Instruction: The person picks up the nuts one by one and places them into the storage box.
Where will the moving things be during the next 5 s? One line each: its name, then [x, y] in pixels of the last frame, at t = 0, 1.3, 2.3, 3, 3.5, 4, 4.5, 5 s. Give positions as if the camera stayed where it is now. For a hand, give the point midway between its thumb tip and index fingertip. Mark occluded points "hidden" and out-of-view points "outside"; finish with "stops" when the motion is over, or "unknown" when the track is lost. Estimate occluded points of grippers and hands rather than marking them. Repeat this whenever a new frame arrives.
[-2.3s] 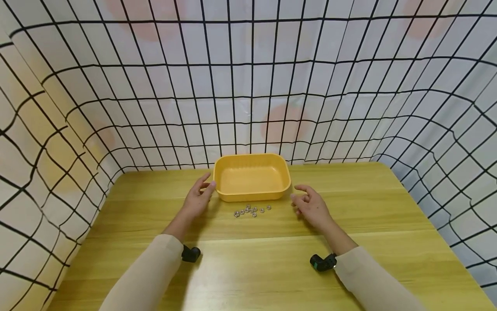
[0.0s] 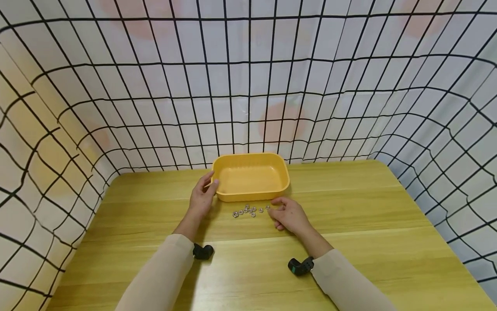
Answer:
small silver hex nut: [268, 207] [268, 208] [267, 210] [266, 208] [267, 201] [267, 187] [261, 177] [252, 172]
right hand: [272, 206] [269, 209] [269, 212] [269, 209] [270, 204] [269, 189] [263, 178] [255, 173]

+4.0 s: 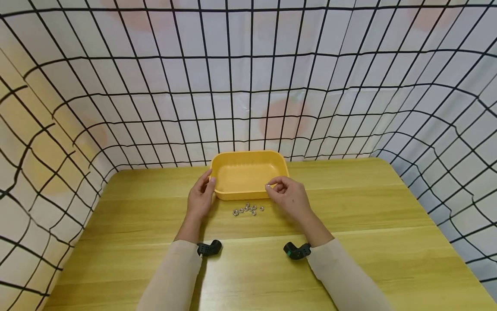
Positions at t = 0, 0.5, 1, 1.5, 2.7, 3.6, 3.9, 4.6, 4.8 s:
small silver hex nut: [268, 186] [262, 175] [253, 170] hidden hidden hidden hidden [263, 176] [263, 176]
right hand: [270, 188] [264, 176] [256, 171] [256, 168] [255, 167] [258, 159] [259, 165] [264, 190] [266, 199]

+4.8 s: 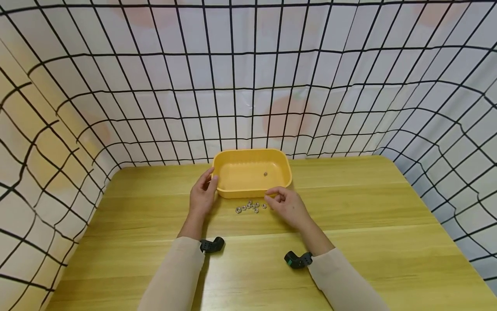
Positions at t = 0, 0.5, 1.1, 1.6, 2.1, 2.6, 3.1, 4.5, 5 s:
small silver hex nut: [264, 206] [264, 206] [264, 206] [263, 208] [260, 207] [260, 201] [262, 193] [258, 173] [256, 169]
right hand: [268, 197] [270, 206] [266, 207] [266, 209] [262, 210] [262, 202] [264, 195] [261, 175] [259, 171]

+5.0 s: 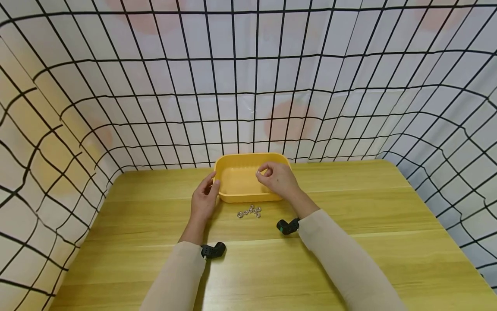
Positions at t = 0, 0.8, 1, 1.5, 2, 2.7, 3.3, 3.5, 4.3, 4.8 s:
small silver hex nut: [258, 173] [254, 173] [253, 176] [253, 183] stops
right hand: [261, 174] [257, 173] [257, 173] [257, 172] [255, 168] [254, 180] [252, 202] [253, 207] [263, 215] [261, 217]

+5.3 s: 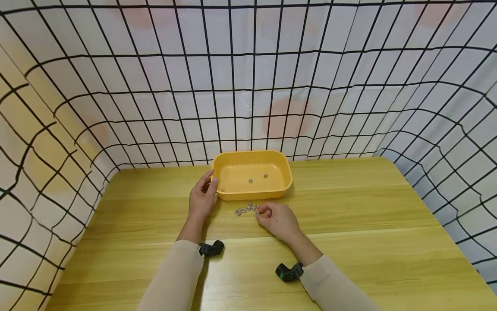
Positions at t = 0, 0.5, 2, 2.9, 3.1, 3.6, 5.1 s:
small silver hex nut: [257, 213] [256, 213] [265, 186] [256, 169] [256, 166] [257, 169] hidden
right hand: [260, 215] [259, 216] [268, 188] [259, 171] [260, 168] [260, 170] [260, 166]

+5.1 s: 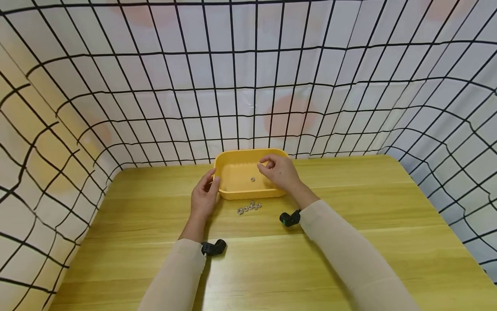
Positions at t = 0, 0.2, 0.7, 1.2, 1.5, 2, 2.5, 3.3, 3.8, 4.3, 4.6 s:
right hand: [262, 164] [262, 164] [261, 171] [258, 192] [261, 203] [265, 209] [262, 207] stops

